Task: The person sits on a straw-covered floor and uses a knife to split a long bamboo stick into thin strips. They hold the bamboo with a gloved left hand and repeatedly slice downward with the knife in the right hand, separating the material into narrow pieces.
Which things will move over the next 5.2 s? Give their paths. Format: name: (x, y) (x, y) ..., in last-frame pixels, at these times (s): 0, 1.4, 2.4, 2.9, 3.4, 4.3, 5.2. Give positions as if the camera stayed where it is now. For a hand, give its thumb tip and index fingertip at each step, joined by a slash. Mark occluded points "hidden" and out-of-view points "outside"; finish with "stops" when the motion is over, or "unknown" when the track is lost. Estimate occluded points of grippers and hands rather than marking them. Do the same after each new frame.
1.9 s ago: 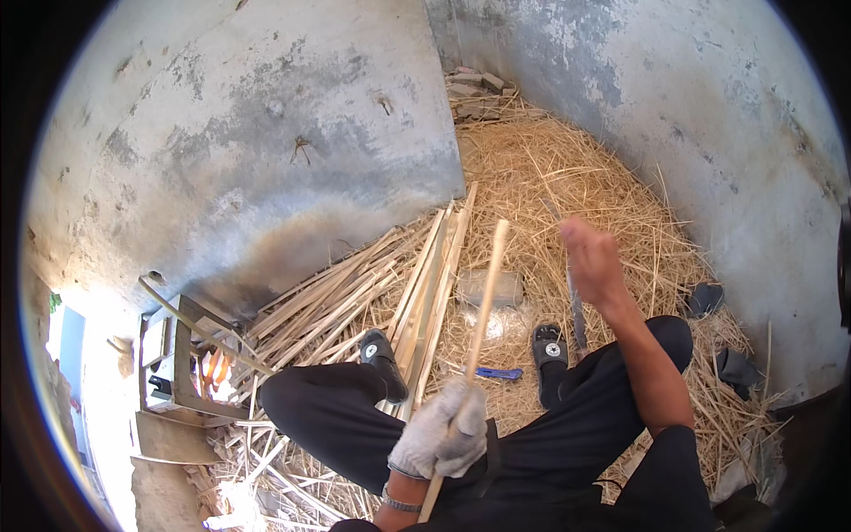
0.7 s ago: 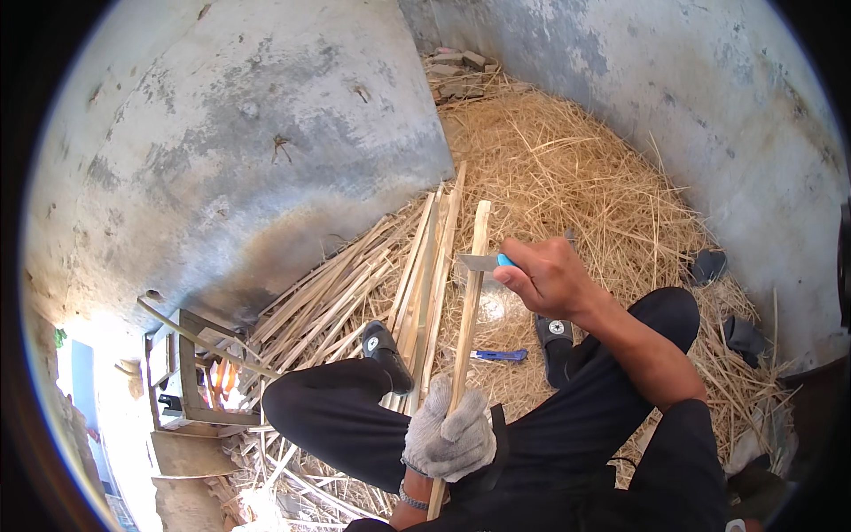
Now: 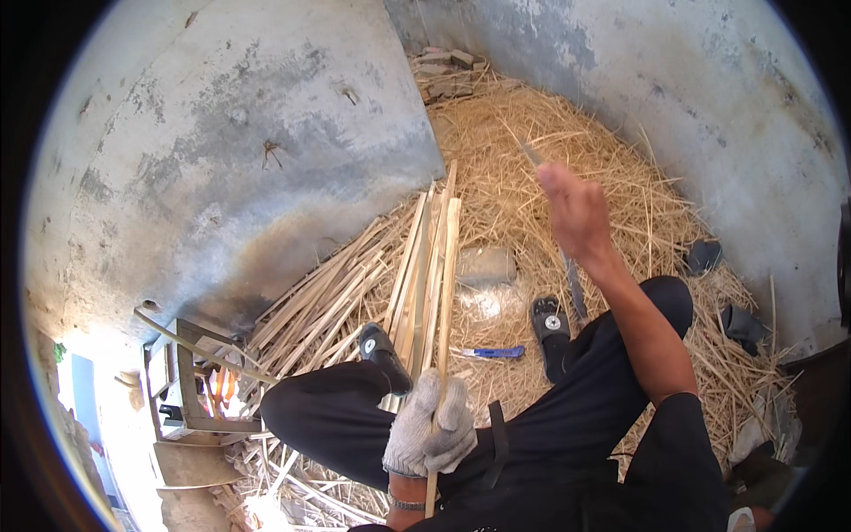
long flat bamboo strip: (444, 346) (453, 349) (456, 344) (467, 365) (448, 350) (441, 373) (443, 368)
knife with light blue handle: (545, 169) (491, 256) (503, 248) (565, 146) (486, 263) (561, 142) (524, 204)
left hand: (422, 372)/(444, 419) (429, 382)/(452, 431) (428, 379)/(451, 429) (434, 399)/(455, 448) (428, 384)/(449, 429) (434, 396)/(443, 437) (428, 411)/(434, 453)
right hand: (535, 172)/(548, 197) (480, 270)/(509, 268) (487, 262)/(516, 260) (549, 147)/(564, 176) (474, 275)/(502, 273) (551, 153)/(563, 182) (530, 206)/(550, 221)

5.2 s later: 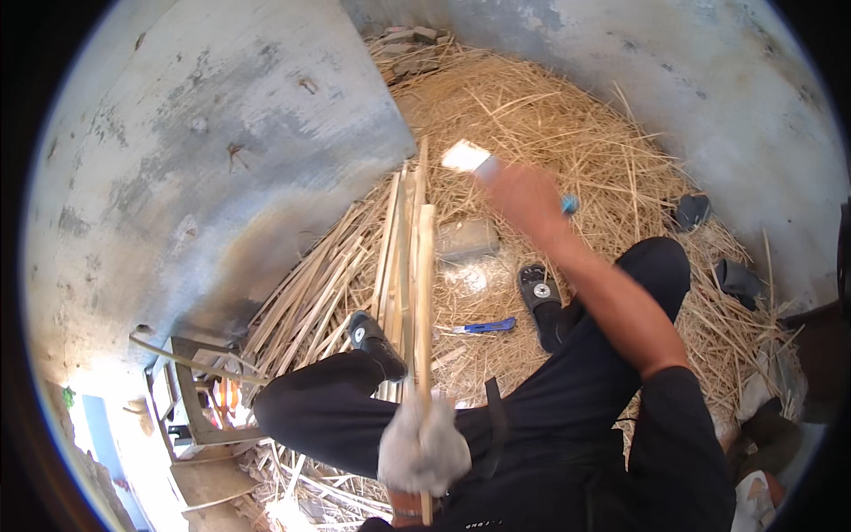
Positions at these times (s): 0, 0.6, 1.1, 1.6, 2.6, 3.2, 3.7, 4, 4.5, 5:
long flat bamboo strip: (423, 354) (424, 345) (401, 364) (421, 351) (416, 349) (419, 351) (418, 348) (434, 356) (426, 352) (402, 348)
knife with light blue handle: (495, 172) (451, 242) (523, 112) (449, 262) (445, 269) (446, 270) (466, 246) (467, 205) (453, 274) (451, 247)
left hand: (412, 400)/(424, 443) (402, 380)/(421, 430) (383, 399)/(409, 440) (421, 393)/(449, 403) (421, 383)/(444, 401) (419, 392)/(442, 413) (417, 387)/(439, 408) (437, 395)/(454, 422) (421, 390)/(440, 421) (389, 377)/(420, 415)
right hand: (502, 174)/(524, 187) (433, 258)/(470, 242) (519, 118)/(534, 149) (437, 283)/(468, 265) (431, 273)/(462, 267) (431, 282)/(464, 271) (456, 251)/(483, 248) (456, 212)/(484, 215) (440, 287)/(471, 271) (447, 255)/(471, 254)

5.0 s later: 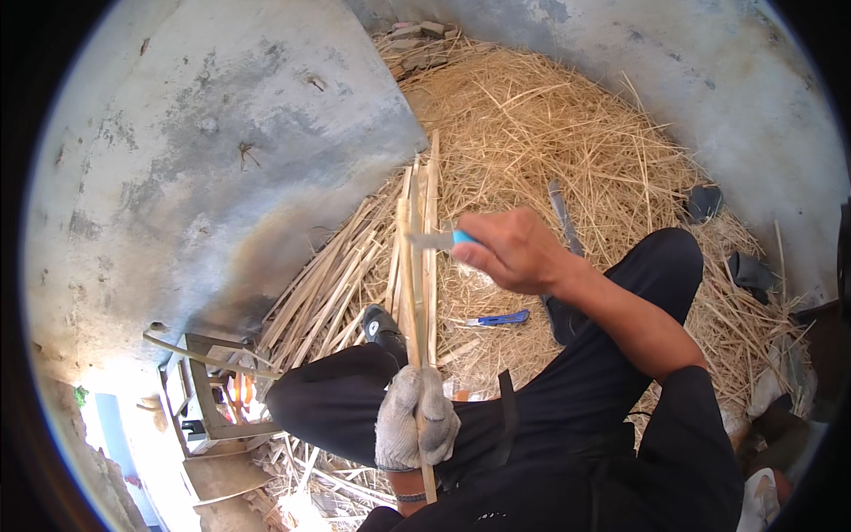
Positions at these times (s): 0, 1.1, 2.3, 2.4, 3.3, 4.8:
long flat bamboo strip: (414, 340) (431, 340) (423, 341) (429, 341) (439, 342) (443, 339)
knife with light blue handle: (461, 238) (450, 260) (493, 206) (466, 266) (468, 258) (474, 252)
left hand: (401, 369)/(431, 407) (415, 373)/(444, 414) (422, 392)/(444, 424) (430, 389)/(451, 416) (457, 386)/(467, 410) (464, 384)/(472, 413)
right hand: (457, 246)/(482, 245) (441, 274)/(473, 257) (480, 220)/(502, 216) (456, 277)/(483, 259) (454, 272)/(486, 262) (463, 266)/(491, 260)

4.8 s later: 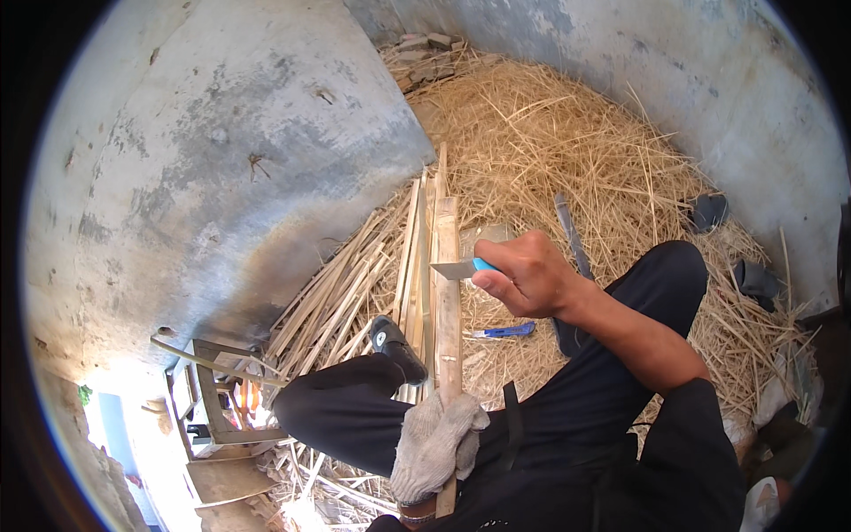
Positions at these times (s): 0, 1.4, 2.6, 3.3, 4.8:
long flat bamboo strip: (449, 350) (454, 357) (419, 347) (419, 329) (445, 342)
knife with light blue handle: (480, 266) (490, 199) (533, 171) (446, 250) (464, 297)
left hand: (469, 394)/(476, 422) (482, 398)/(482, 426) (417, 385)/(445, 416) (418, 348)/(447, 360) (442, 370)/(469, 365)
right hand: (469, 279)/(497, 273) (479, 202)/(504, 214) (523, 174)/(535, 187) (446, 271)/(474, 250) (464, 310)/(482, 287)

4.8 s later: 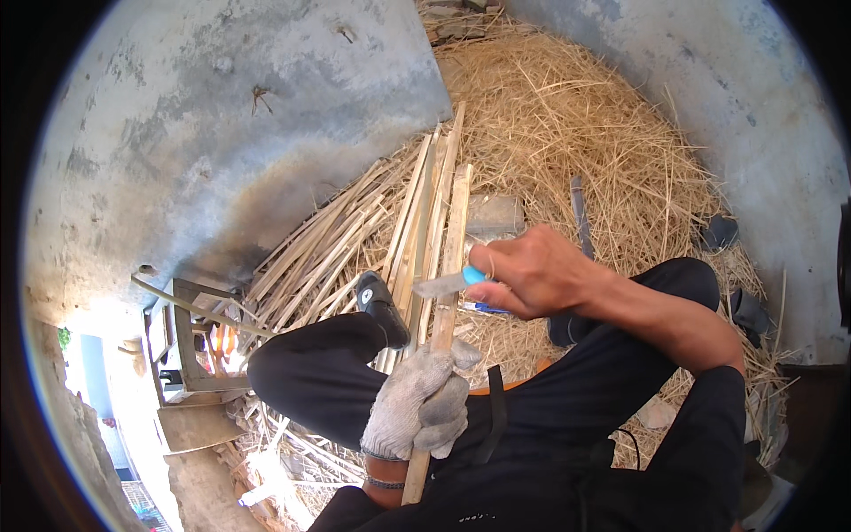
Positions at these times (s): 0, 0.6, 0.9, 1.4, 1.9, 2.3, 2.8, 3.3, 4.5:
long flat bamboo strip: (444, 325) (439, 330) (427, 320) (422, 310) (414, 314) (426, 317) (434, 319) (422, 318) (427, 326)
knife with light blue handle: (472, 275) (551, 118) (469, 270) (457, 255) (487, 199) (467, 256) (473, 256) (455, 259) (477, 251)
left hand: (438, 355)/(468, 353) (431, 362)/(457, 372) (409, 351)/(440, 373) (402, 332)/(419, 364) (386, 336)/(402, 383) (396, 344)/(423, 393) (403, 349)/(432, 400) (400, 331)/(420, 374) (397, 354)/(424, 403)
right hand: (471, 291)/(493, 268) (529, 138)/(547, 151) (464, 289)/(494, 270) (449, 274)/(488, 250) (484, 204)/(509, 205) (459, 255)/(493, 239) (466, 274)/(495, 254) (445, 275)/(484, 252) (470, 271)/(500, 248)

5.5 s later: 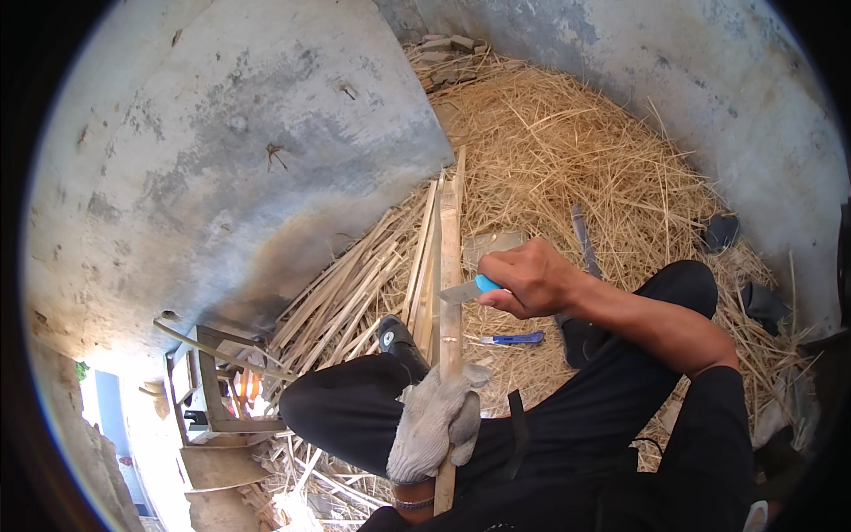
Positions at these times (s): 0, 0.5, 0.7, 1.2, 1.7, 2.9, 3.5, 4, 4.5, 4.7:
long flat bamboo strip: (451, 346) (449, 358) (458, 352) (446, 351) (457, 352) (454, 358) (458, 350) (466, 362) (453, 359) (452, 347)
knife with light blue handle: (484, 283) (533, 157) (492, 264) (482, 291) (489, 276) (489, 241) (492, 264) (557, 113) (485, 258) (480, 230)
left hand: (460, 374)/(479, 376) (460, 386)/(482, 392) (462, 382)/(485, 390) (450, 379)/(472, 390) (458, 378)/(482, 392) (470, 395)/(483, 412) (462, 385)/(477, 405) (475, 398)/(484, 417) (454, 385)/(472, 411) (453, 378)/(469, 404)
right hand: (476, 304)/(501, 280) (523, 168)/(540, 182) (485, 281)/(509, 265) (476, 287)/(505, 272) (484, 284)/(508, 271) (491, 233)/(518, 230) (485, 280)/(510, 264) (541, 122)/(561, 149) (474, 271)/(505, 255) (472, 237)/(506, 230)

